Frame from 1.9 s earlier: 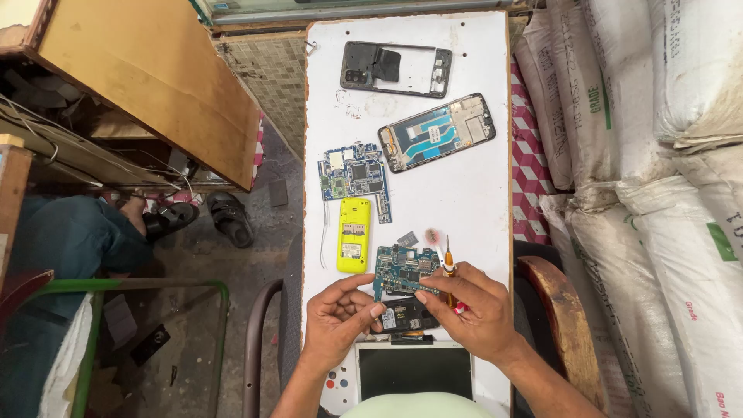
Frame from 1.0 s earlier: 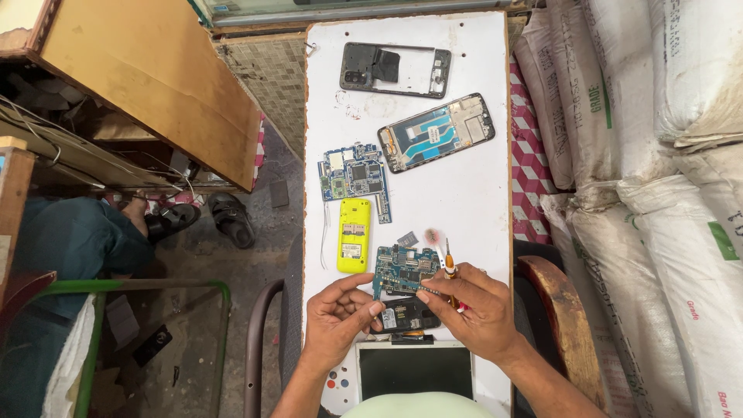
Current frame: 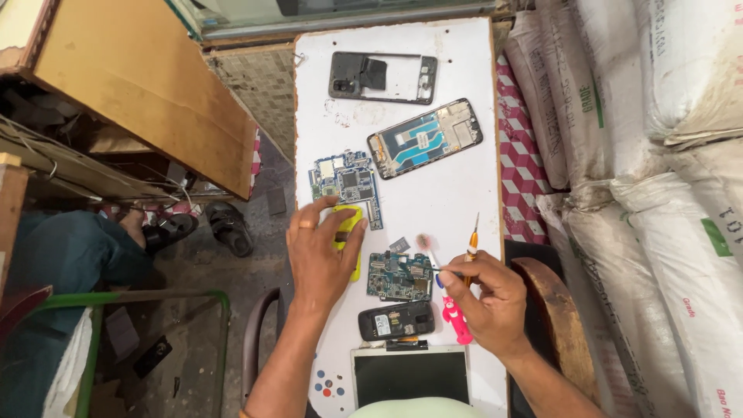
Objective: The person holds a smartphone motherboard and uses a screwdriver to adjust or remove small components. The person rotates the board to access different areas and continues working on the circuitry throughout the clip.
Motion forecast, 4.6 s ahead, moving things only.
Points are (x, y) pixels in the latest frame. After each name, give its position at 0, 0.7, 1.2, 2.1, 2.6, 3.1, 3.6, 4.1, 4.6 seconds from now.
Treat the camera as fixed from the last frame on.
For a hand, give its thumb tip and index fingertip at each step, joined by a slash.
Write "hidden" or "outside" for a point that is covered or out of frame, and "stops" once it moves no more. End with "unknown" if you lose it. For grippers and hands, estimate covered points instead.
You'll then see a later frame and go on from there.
left hand: (364, 225)/(352, 214) (384, 215)/(369, 213) (380, 215)/(371, 216) (310, 181)/(300, 173) (319, 182)/(310, 177) (317, 180)/(311, 178) (315, 181)/(306, 174) (313, 181)/(307, 180) (304, 178)/(300, 169)

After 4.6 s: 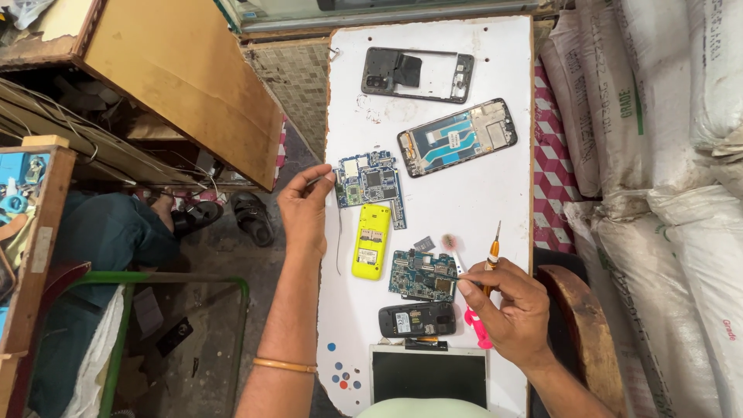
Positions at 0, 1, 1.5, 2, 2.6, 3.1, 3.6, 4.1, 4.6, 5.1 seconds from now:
orange precision screwdriver: (492, 257) (490, 257) (491, 257) (491, 257) (490, 260) (489, 261) (490, 258) (455, 278) (469, 270) (472, 268)
thin L-shaped teal circuit board: (426, 272) (424, 272) (425, 273) (424, 272) (425, 273) (426, 274) (427, 275) (407, 296) (406, 284) (406, 285)
left hand: (333, 177)/(329, 167) (333, 180)/(333, 169) (347, 180)/(335, 180) (344, 181)/(336, 180) (355, 179)/(351, 164) (382, 168)/(383, 157) (402, 295)/(399, 266) (386, 298)/(389, 290) (379, 285)/(384, 283) (381, 287)/(385, 284)
right hand: (464, 288)/(463, 278) (462, 288)/(461, 280) (462, 288)/(462, 279) (463, 288)/(462, 278) (462, 289)/(460, 279) (461, 291)/(460, 281) (469, 286)/(464, 286) (435, 309)/(434, 302) (442, 300)/(442, 284) (442, 299)/(443, 279)

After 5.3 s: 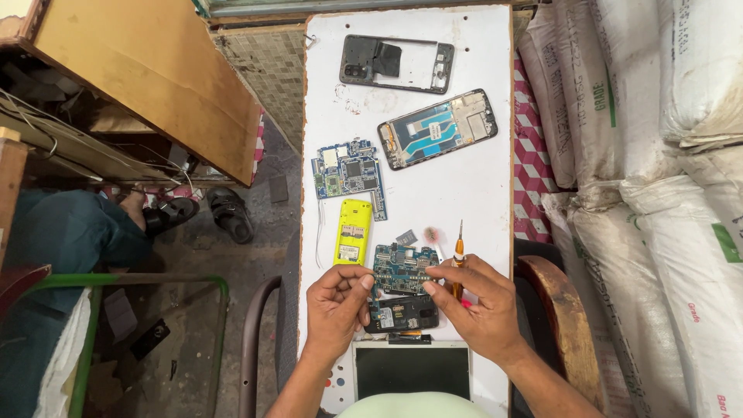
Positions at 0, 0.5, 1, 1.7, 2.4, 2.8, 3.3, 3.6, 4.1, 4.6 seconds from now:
orange precision screwdriver: (459, 257) (455, 260) (455, 258) (452, 262) (440, 270) (441, 270) (448, 268) (449, 268) (457, 257) (455, 257)
right hand: (429, 290)/(429, 270) (427, 290)/(427, 274) (426, 292)/(426, 272) (421, 295)/(425, 270) (414, 297)/(419, 283) (413, 299)/(418, 281) (417, 297)/(421, 279) (419, 297)/(421, 278) (427, 287)/(428, 269) (430, 287)/(431, 273)

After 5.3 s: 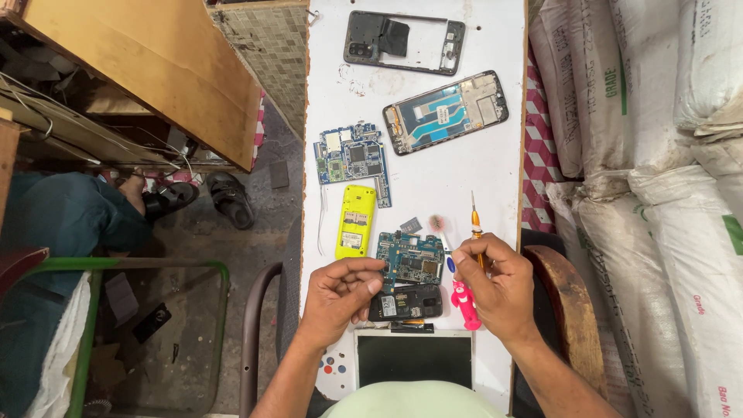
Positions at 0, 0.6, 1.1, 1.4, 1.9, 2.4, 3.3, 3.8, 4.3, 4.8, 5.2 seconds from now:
orange precision screwdriver: (477, 231) (470, 233) (469, 235) (468, 235) (469, 235) (467, 238) (434, 262) (466, 245) (484, 229) (479, 231) (496, 226)
thin L-shaped teal circuit board: (409, 251) (407, 249) (407, 251) (407, 251) (406, 252) (407, 255) (404, 287) (388, 253) (377, 242) (373, 233) (370, 231)
pink and white toothbrush: (454, 272) (454, 272) (454, 272) (454, 272) (454, 272) (454, 272) (454, 272) (454, 272) (451, 249) (449, 248) (463, 234)
left hand: (377, 284)/(381, 266) (375, 281)/(378, 261) (374, 279)/(378, 261) (373, 279)/(377, 262) (375, 280)/(377, 263) (379, 282)/(382, 267) (394, 297)/(392, 294) (364, 269)/(366, 269) (356, 256)/(361, 254) (350, 256)/(357, 249) (350, 257)/(353, 242)
right hand: (457, 256)/(456, 260) (458, 260)/(451, 261) (458, 264)/(448, 258) (458, 265)/(448, 259) (456, 265)/(446, 259) (444, 270)/(445, 269) (417, 294)/(418, 286) (433, 283)/(444, 260) (453, 249)/(458, 230) (451, 256)/(451, 231) (464, 243)/(467, 221)

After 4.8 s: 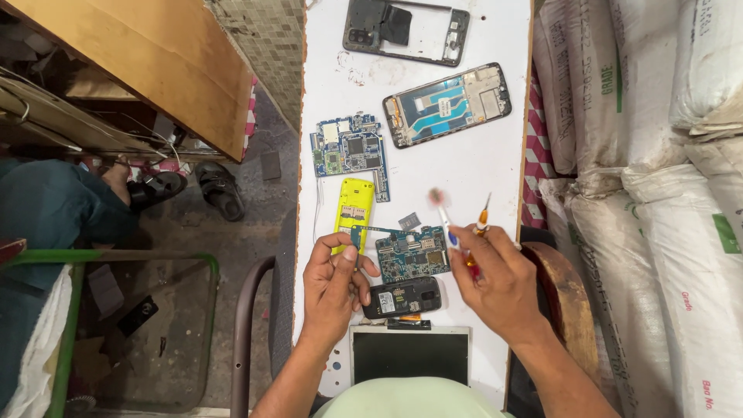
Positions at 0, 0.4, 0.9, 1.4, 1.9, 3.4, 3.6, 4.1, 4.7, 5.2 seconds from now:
orange precision screwdriver: (481, 228) (498, 222) (495, 229) (465, 247) (460, 250) (435, 278) (442, 272) (428, 280) (461, 249) (450, 254)
thin L-shaped teal circuit board: (373, 229) (369, 226) (375, 231) (389, 244) (391, 248) (386, 265) (392, 275) (403, 282) (416, 285) (414, 287)
pink and white toothbrush: (455, 244) (467, 230) stops
left hand: (349, 251)/(356, 245) (349, 252)/(352, 237) (355, 259)/(359, 227) (361, 264)/(372, 235) (363, 266)/(376, 239) (354, 257)/(355, 235) (362, 262)/(363, 238) (374, 269)/(377, 244) (371, 272)/(373, 274) (367, 270)/(369, 275)
right hand: (452, 252)/(453, 227) (464, 239)/(469, 217) (454, 250)/(465, 228) (431, 269)/(437, 250) (431, 269)/(436, 255) (409, 322)/(423, 303) (412, 330)/(424, 291) (414, 299)/(409, 288) (435, 276)/(435, 266) (425, 288)/(427, 272)

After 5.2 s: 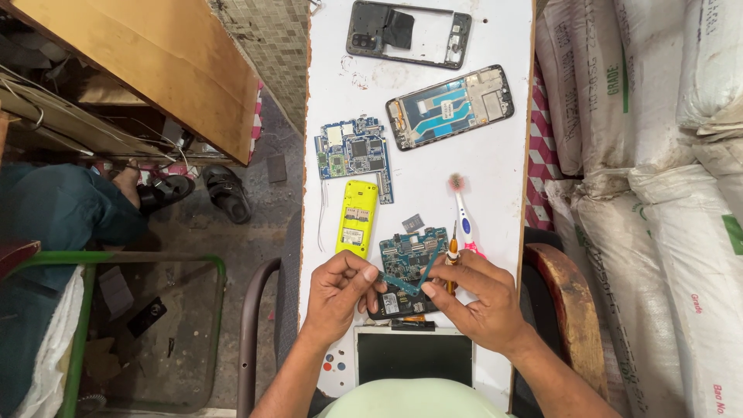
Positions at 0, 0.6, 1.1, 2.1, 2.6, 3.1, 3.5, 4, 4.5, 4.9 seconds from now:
thin L-shaped teal circuit board: (417, 289) (417, 277) (416, 270) (416, 272) (415, 268) (415, 268) (413, 266) (404, 256) stops
left hand: (370, 271)/(373, 277) (378, 281)/(379, 268) (376, 278)/(376, 264) (369, 277)/(380, 265) (369, 274)/(380, 263) (370, 274)/(380, 263) (366, 270)/(376, 261) (361, 257)/(364, 246) stops

